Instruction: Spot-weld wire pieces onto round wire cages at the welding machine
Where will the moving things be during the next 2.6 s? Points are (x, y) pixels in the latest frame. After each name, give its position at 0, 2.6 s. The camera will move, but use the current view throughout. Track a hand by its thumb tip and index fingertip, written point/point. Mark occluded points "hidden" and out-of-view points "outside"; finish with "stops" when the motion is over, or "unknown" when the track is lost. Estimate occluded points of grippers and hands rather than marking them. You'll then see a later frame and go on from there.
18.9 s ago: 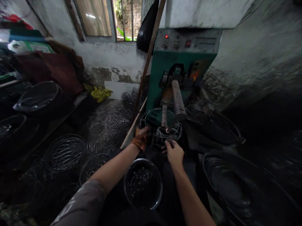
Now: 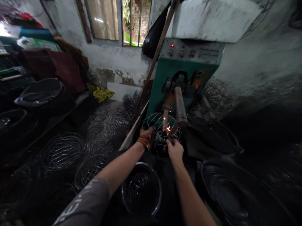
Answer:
left hand: (156, 126)/(150, 127) (149, 130)/(144, 129)
right hand: (166, 139)/(168, 142) (135, 208)/(137, 205)

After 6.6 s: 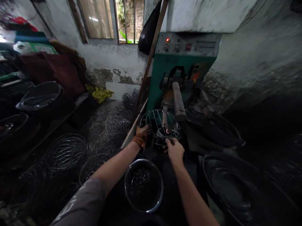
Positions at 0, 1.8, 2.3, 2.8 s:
left hand: (152, 125)/(146, 123) (142, 114)/(143, 115) (142, 118)/(143, 119) unknown

